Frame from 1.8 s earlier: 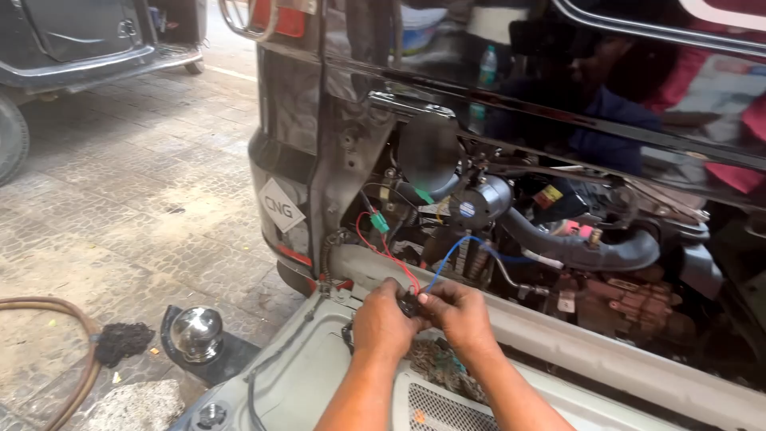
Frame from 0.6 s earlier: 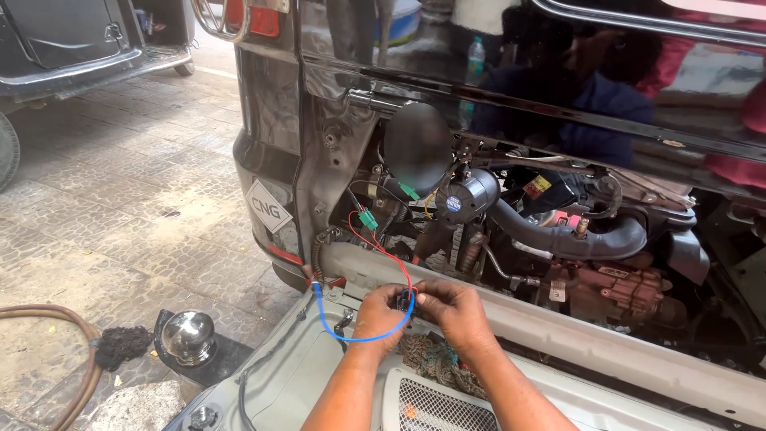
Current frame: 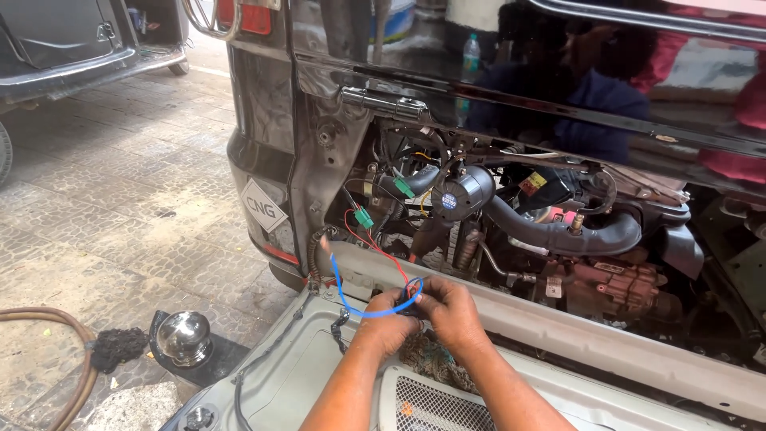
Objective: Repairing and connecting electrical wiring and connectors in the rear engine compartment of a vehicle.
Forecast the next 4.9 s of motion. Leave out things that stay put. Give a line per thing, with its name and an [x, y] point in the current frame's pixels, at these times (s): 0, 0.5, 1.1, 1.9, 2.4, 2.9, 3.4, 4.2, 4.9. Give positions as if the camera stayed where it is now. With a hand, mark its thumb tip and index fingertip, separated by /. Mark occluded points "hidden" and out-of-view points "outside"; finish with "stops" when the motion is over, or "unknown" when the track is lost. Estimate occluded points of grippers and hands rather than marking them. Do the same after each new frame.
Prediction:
blue wire: [366, 314] [360, 284] [438, 293] [486, 275] [480, 266] [461, 243] [472, 245] [470, 233] [451, 238]
left hand: [421, 326]/[419, 302] [419, 320]/[413, 294] [416, 325]/[411, 302] [410, 316]/[398, 295] [415, 312]/[401, 297] [421, 303]/[394, 305] [423, 316]/[396, 299] [415, 311]/[401, 290] [419, 320]/[397, 302]
right hand: [414, 297]/[410, 293] [411, 299]/[406, 299] [420, 293]/[415, 293] [415, 297]/[412, 298] [412, 298]/[409, 297] [412, 285]/[408, 289] [425, 274]/[423, 277] [417, 297]/[417, 290] [430, 292]/[424, 287]

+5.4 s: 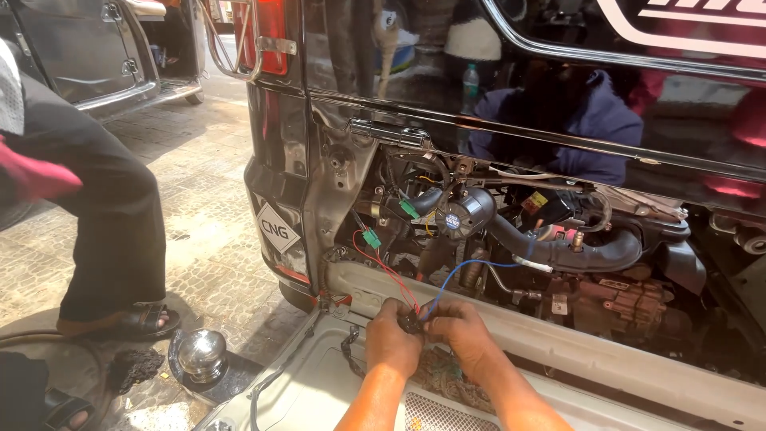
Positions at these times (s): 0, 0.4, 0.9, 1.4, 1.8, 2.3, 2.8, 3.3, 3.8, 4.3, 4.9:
small black relay: [410, 321] [412, 320] [422, 323] [419, 321] [417, 318] [408, 320] [420, 321] [415, 314] [402, 312] [390, 311] [293, 292]
blue wire: [483, 261] [473, 262] [447, 283] [442, 277] [438, 281] [430, 271] [433, 280] [428, 269] [434, 262] [439, 272] [428, 371]
red wires with green connector: [384, 267] [386, 267] [384, 269] [383, 271] [381, 268] [380, 271] [384, 273] [381, 274] [375, 280] [373, 265] [339, 255]
left hand: [425, 328]/[408, 313] [426, 326]/[405, 319] [436, 323]/[409, 319] [427, 321]/[404, 317] [422, 316]/[403, 316] [427, 328]/[407, 324] [430, 322]/[409, 332] [427, 318]/[408, 332] [424, 342]/[402, 345] [412, 315]/[386, 307] [305, 294]/[306, 281]
right hand: [430, 326]/[423, 318] [416, 309]/[417, 311] [427, 297]/[423, 302] [423, 293]/[420, 299] [417, 292]/[414, 301] [421, 304]/[415, 315] [428, 296]/[422, 307] [422, 293]/[417, 300] [435, 274]/[428, 284] [441, 299]/[440, 290] [502, 422]/[486, 409]

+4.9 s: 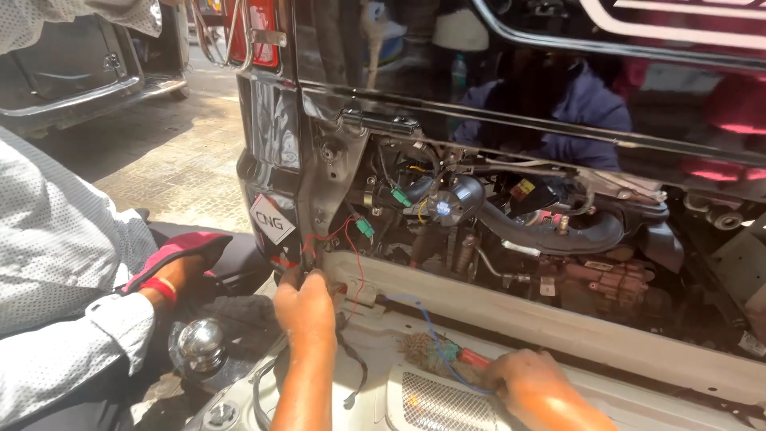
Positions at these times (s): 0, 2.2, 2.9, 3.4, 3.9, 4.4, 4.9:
small black relay: [305, 271] [397, 286] [401, 288] [401, 289] [414, 292] [409, 290] [401, 287]
red wires with green connector: [348, 235] [382, 245] [379, 245] [381, 246] [386, 244] [381, 252] [381, 251]
left hand: [317, 273]/[317, 261] [408, 301]/[401, 267] [412, 303]/[402, 277] [413, 305]/[404, 277] [431, 312]/[413, 281] [412, 299]/[393, 286] [400, 291]/[384, 296]

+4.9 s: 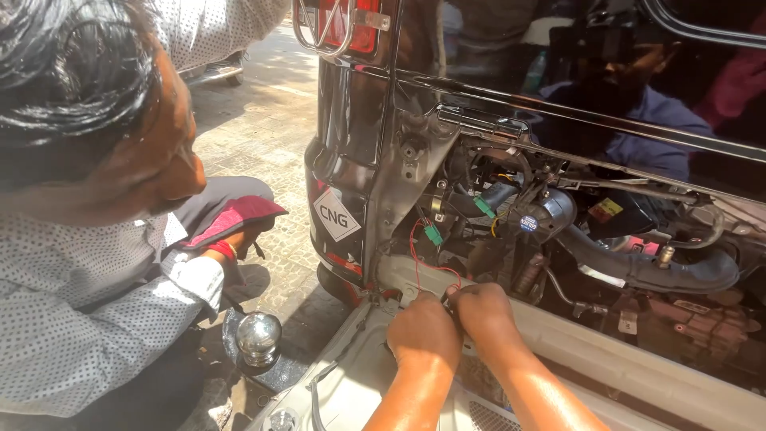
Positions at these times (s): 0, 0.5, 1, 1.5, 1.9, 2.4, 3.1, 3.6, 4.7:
small black relay: [450, 306] [445, 308] [440, 310] [436, 308] [430, 307] [440, 308] [447, 308] [454, 309] [465, 320]
red wires with green connector: [429, 265] [427, 263] [438, 258] [458, 262] [459, 266] [449, 262] [434, 260] [453, 268] [453, 268]
left hand: [449, 311]/[429, 314] [441, 328]/[430, 325] [442, 323]/[415, 296] [447, 319]/[439, 296] [441, 321]/[437, 297] [435, 320]/[431, 295] [453, 321]/[441, 296] [465, 317]/[450, 293] [465, 335]/[470, 305]
right hand: [450, 289]/[454, 310] [445, 285]/[449, 294] [456, 280]/[454, 293] [471, 282]/[463, 287] [458, 287]/[450, 292] [452, 295]/[447, 292] [458, 295]/[456, 308] [493, 308]/[482, 280] [493, 328]/[486, 287]

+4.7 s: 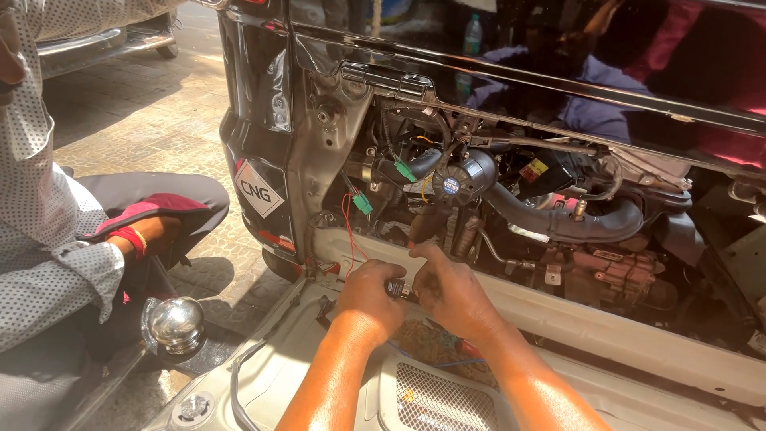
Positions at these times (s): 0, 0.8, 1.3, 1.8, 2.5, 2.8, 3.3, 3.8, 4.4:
small black relay: [396, 287] [397, 286] [399, 290] [397, 287] [343, 248] [405, 278] [421, 294] [421, 294] [407, 284]
red-handled pliers: [470, 350] [470, 350] [477, 350] [482, 351] [556, 328] [578, 331] [469, 317] [466, 323] [503, 291]
left hand: [396, 302]/[402, 272] [386, 298]/[401, 263] [402, 303]/[391, 282] [403, 299]/[400, 274] [361, 251]/[341, 240] [418, 294]/[405, 266] [449, 314]/[424, 282] [449, 315]/[425, 283] [441, 293]/[396, 285]
right hand: [422, 293]/[414, 253] [420, 272]/[415, 293] [409, 276]/[404, 288] [522, 383]/[513, 372] [607, 360]/[590, 325] [584, 385]/[570, 388] [487, 390]/[461, 328] [483, 392]/[457, 330] [503, 363]/[483, 316]

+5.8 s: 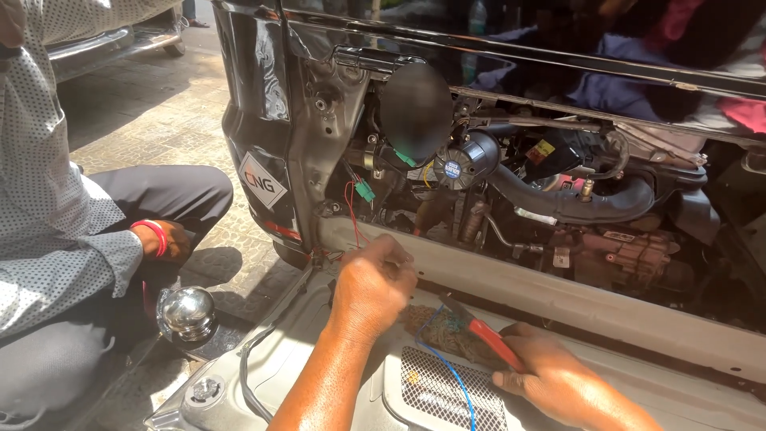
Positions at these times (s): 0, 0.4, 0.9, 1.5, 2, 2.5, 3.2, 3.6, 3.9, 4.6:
small black relay: hidden [344, 332] [349, 337] [374, 269] [380, 268] [325, 240] [328, 273] hidden hidden hidden
red-handled pliers: [486, 333] [487, 347] [488, 343] [487, 350] [489, 354] [491, 353] hidden hidden hidden hidden
red wires with green connector: [353, 219] [353, 219] [353, 219] [353, 219] [353, 219] [353, 219] [341, 225] [346, 227] [347, 222] [338, 227]
left hand: [407, 266]/[404, 258] [314, 241]/[318, 232] [360, 340]/[334, 311] [369, 285]/[372, 252] [377, 283]/[379, 252] [332, 251]/[326, 227] [323, 286]/[321, 263] [323, 300]/[318, 284] [338, 313]/[333, 293] [359, 338]/[357, 298]
right hand: [490, 374]/[491, 341] [502, 387]/[497, 353] [497, 383]/[496, 357] [497, 374]/[501, 368] [496, 350]/[510, 342] [509, 340]/[515, 325] [354, 280]/[349, 266] [386, 264]/[381, 255] [374, 266]/[385, 253] [360, 274]/[356, 256]

